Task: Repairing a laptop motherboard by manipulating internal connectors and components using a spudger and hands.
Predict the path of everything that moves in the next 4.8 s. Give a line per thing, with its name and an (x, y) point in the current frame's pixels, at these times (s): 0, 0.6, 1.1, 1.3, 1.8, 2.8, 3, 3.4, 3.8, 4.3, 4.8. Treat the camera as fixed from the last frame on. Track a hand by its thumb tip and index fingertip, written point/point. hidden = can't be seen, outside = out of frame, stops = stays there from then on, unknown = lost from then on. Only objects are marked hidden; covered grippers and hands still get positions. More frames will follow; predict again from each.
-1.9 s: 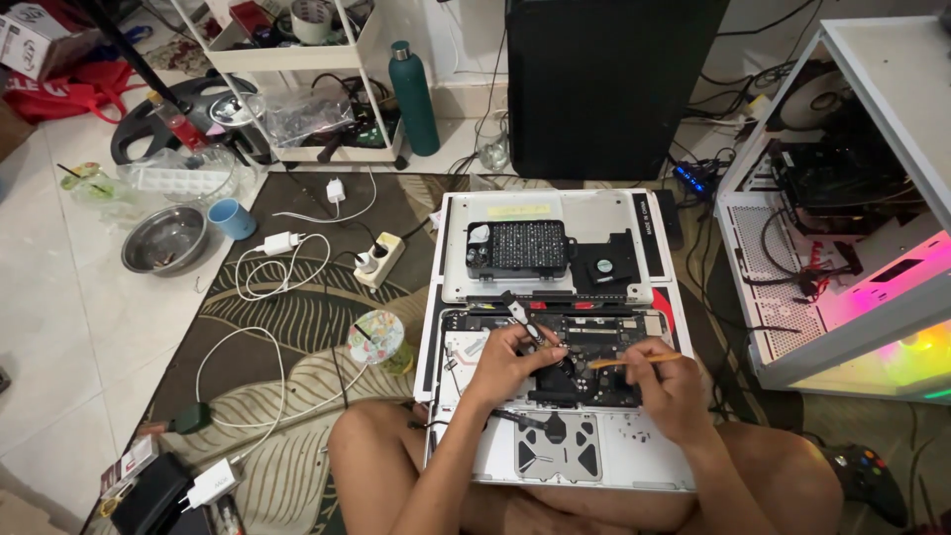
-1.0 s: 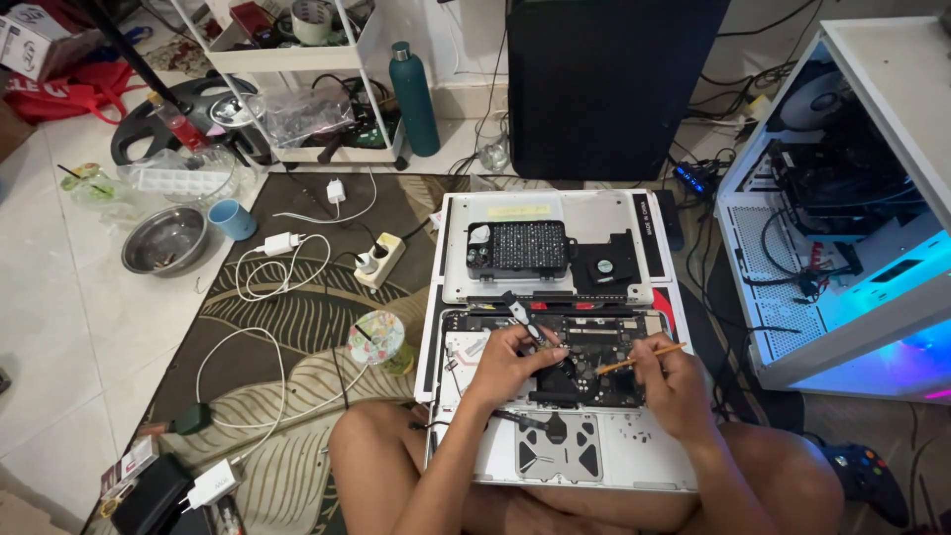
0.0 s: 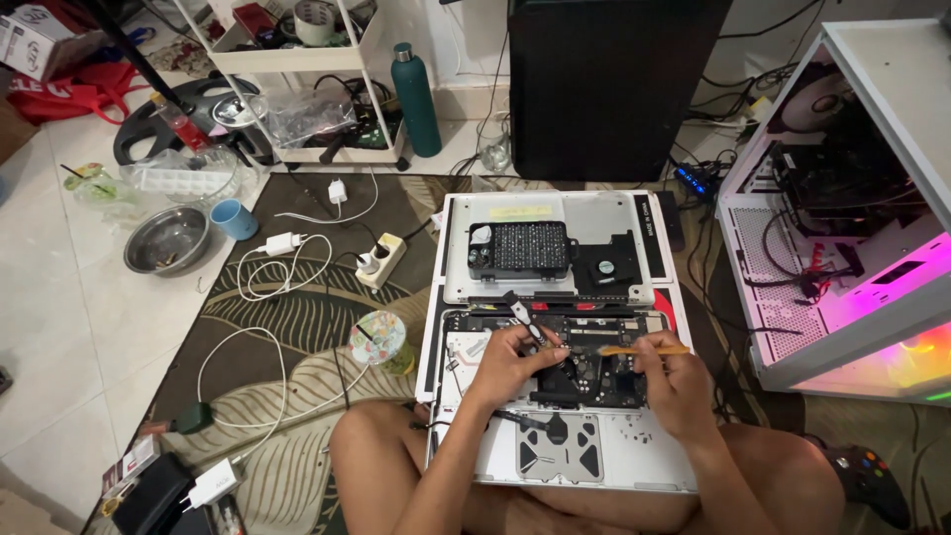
small orange-handled brush: (643, 351) (639, 351) (640, 351) (640, 351) (639, 350) (642, 355) (630, 343) (600, 330) (598, 334) (593, 338) (588, 341)
black flex cable with silver connector: (525, 318) (523, 316) (525, 315) (525, 315) (525, 315) (487, 317) (495, 324) (503, 321) stops
left hand: (563, 357)/(561, 348) (562, 354)/(559, 346) (564, 353)/(561, 344) (564, 354)/(561, 345) (564, 354)/(561, 345) (525, 321)/(517, 317) (532, 323)/(525, 317) (534, 323)/(529, 317) stops
right hand: (644, 345)/(633, 366) (638, 346)/(628, 358) (639, 347)/(628, 356) (638, 347)/(627, 355) (636, 348)/(628, 354) (639, 345)/(630, 363) (627, 340)/(618, 349) (599, 327)/(590, 332) (593, 333)/(584, 338) (584, 340)/(578, 346) (581, 345)/(576, 342)

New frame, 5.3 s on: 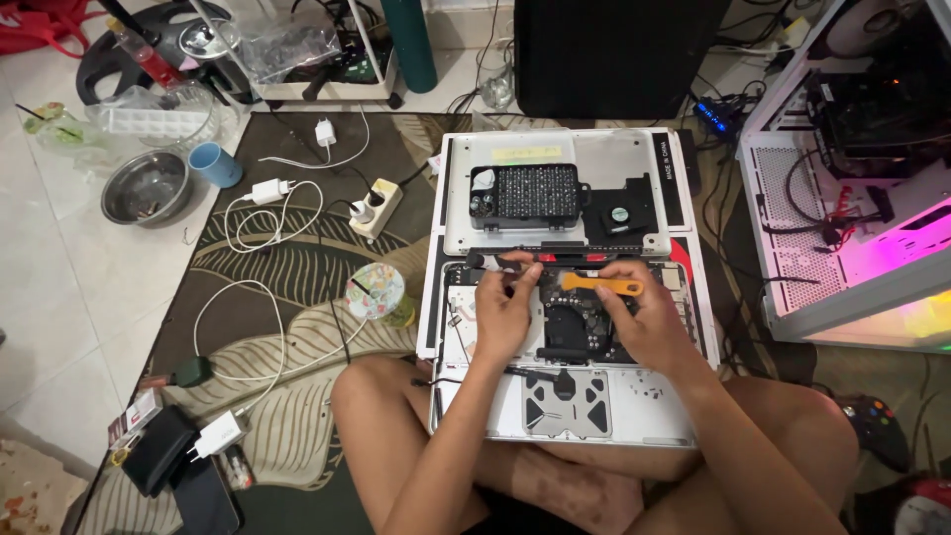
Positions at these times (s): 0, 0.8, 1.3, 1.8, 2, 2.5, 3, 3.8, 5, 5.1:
small orange-handled brush: (600, 284) (589, 281) (583, 285) (601, 284) (606, 291) (630, 300) (634, 298) (638, 297) (648, 298) (647, 297)
black flex cable with silver connector: (504, 265) (498, 266) (496, 266) (507, 267) (513, 270) (532, 279) stops
left hand: (537, 270)/(534, 262) (530, 268)/(525, 253) (528, 268)/(525, 253) (545, 275)/(542, 264) (551, 281)/(548, 270) (567, 298)/(564, 286) (563, 295)/(559, 284) (567, 296)/(562, 284) (567, 300)/(566, 287) (567, 302)/(567, 290)
right hand: (600, 291)/(601, 274) (612, 286)/(584, 282) (612, 289)/(580, 288) (637, 283)/(605, 284) (643, 282)/(612, 285) (670, 288)/(637, 297) (677, 288)/(644, 296) (681, 292)/(647, 295) (692, 284)/(656, 290) (690, 285)/(655, 289)

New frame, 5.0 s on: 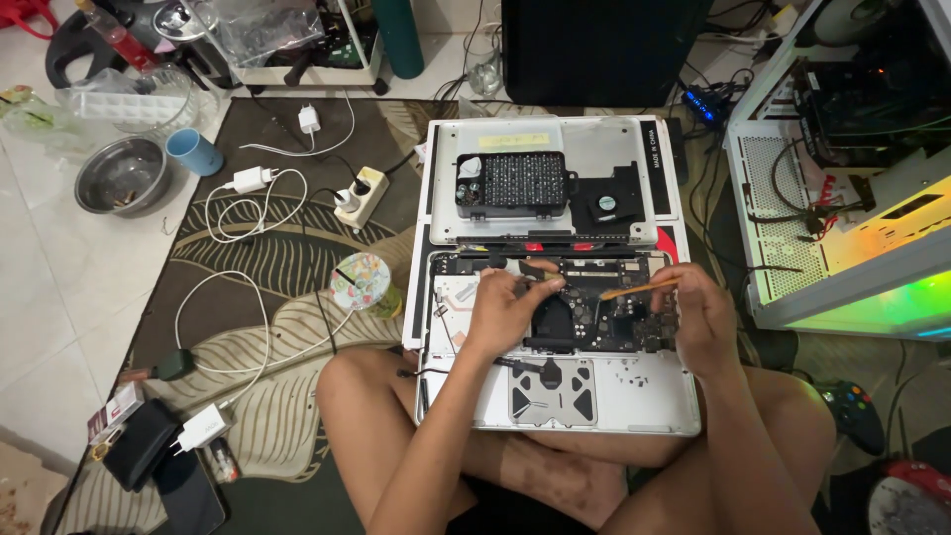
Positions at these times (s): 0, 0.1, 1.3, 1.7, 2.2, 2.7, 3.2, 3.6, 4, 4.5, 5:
small orange-handled brush: (639, 288) (638, 287) (639, 288) (650, 281) (656, 279) (663, 271) (667, 273) (675, 278) (673, 295) (671, 309) (669, 314)
right hand: (682, 273)/(647, 280) (680, 275)/(646, 279) (684, 274)/(650, 281) (693, 277)/(658, 281) (700, 272)/(664, 278) (707, 270)/(673, 271) (719, 264)/(681, 268) (721, 272)/(687, 284) (714, 277)/(680, 289) (711, 280)/(682, 298) (709, 282)/(678, 303)

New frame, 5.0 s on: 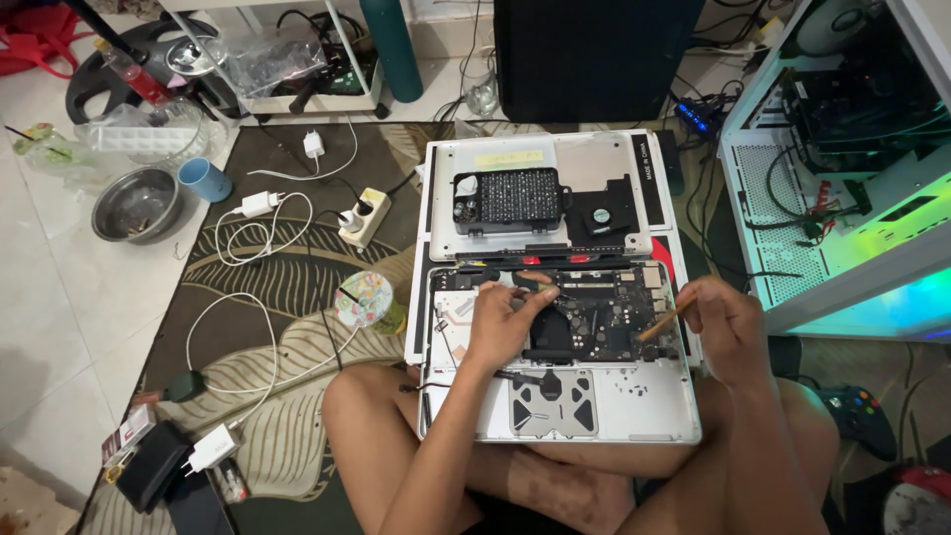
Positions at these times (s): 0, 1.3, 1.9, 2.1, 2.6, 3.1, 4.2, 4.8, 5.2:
small orange-handled brush: (666, 320) (663, 330) (654, 316) (654, 314) (647, 315) (640, 309) (630, 303) (636, 306) (643, 310)
right hand: (703, 287)/(675, 309) (692, 290)/(665, 317) (692, 287)/(661, 302) (692, 288)/(660, 306) (685, 289)/(654, 307) (674, 290)/(648, 301) (625, 310)/(615, 296) (627, 309)/(619, 305) (636, 305)/(632, 317)

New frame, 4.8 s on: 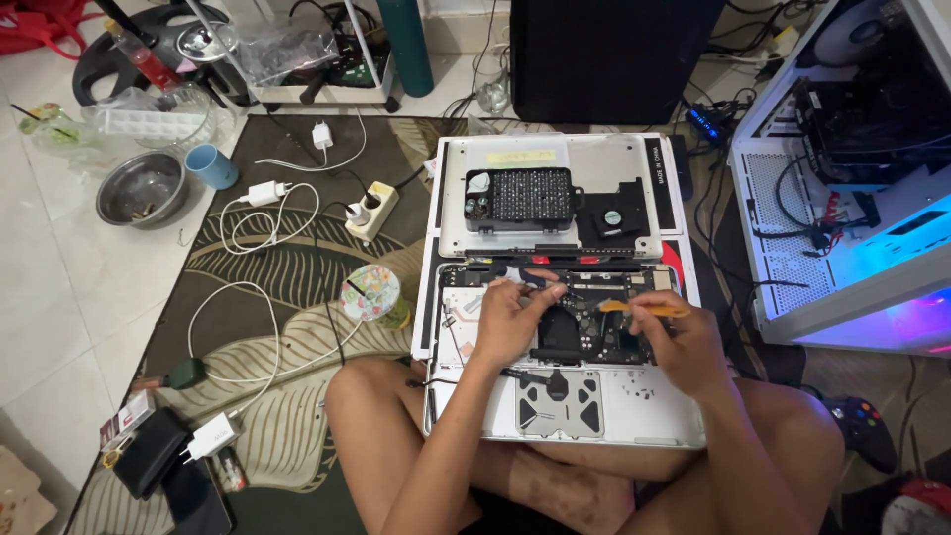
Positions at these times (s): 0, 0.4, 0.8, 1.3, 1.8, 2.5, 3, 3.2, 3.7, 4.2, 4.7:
small orange-handled brush: (643, 309) (651, 313) (665, 314) (663, 311) (664, 310) (663, 310) (627, 293) (604, 304) (595, 278) (567, 267) (575, 266)
black flex cable with silver connector: (526, 278) (525, 276) (526, 276) (525, 275) (526, 276) (519, 274) (492, 265) (487, 269) (481, 263) (491, 259) (489, 257)
left hand: (560, 293)/(558, 285) (559, 292)/(558, 285) (559, 293)/(558, 284) (560, 291)/(558, 284) (561, 292)/(557, 283) (557, 286)/(556, 279) (529, 267)/(532, 259) (523, 267)/(523, 257) (513, 263)/(509, 250) (519, 261)/(513, 253) (520, 262)/(516, 261)
right hand: (634, 311)/(627, 307) (644, 308)/(640, 319) (662, 300)/(651, 318) (658, 302)/(647, 316) (659, 302)/(649, 318) (660, 301)/(651, 311) (635, 321)/(622, 294) (619, 332)/(599, 301) (605, 273)/(591, 275) (568, 265)/(561, 267) (576, 262)/(567, 268)

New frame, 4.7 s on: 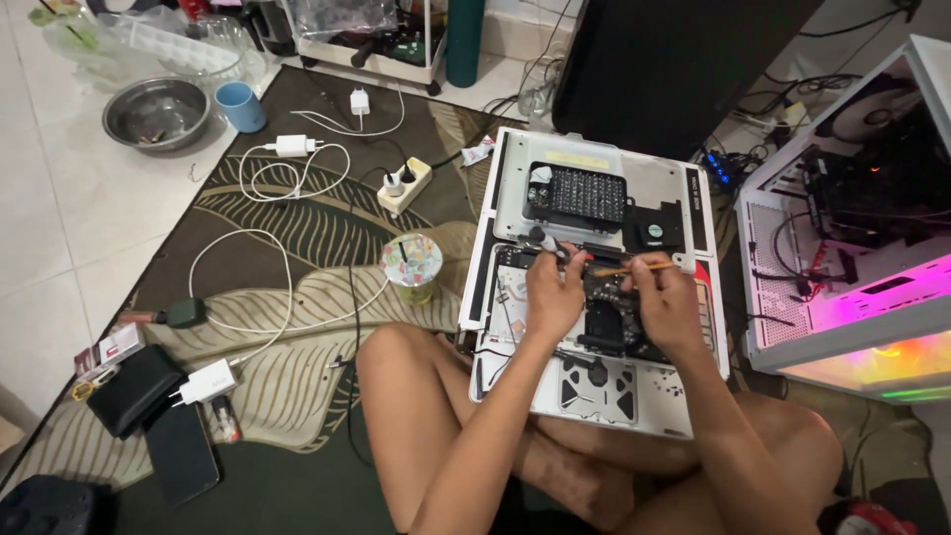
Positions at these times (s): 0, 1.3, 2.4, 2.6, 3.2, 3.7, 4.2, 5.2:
small orange-handled brush: (635, 269) (627, 271) (634, 268) (638, 273) (659, 289) (685, 308) (706, 320) (718, 319)
black flex cable with silver connector: (554, 247) (553, 249) (555, 249) (555, 251) (557, 251) (561, 252) (567, 251) (573, 258)
left hand: (585, 255)/(578, 255) (584, 258)/(581, 258) (585, 259)/(582, 258) (586, 260)/(582, 258) (586, 262)/(583, 261) (595, 264)/(592, 264) (599, 274)/(593, 270) (605, 283)/(598, 276)
right hand: (637, 264)/(625, 270) (631, 263)/(619, 274) (631, 267)/(625, 279) (641, 265)/(632, 281) (661, 285)/(651, 298) (687, 304)/(674, 311) (709, 314)/(690, 324) (722, 310)/(705, 322)

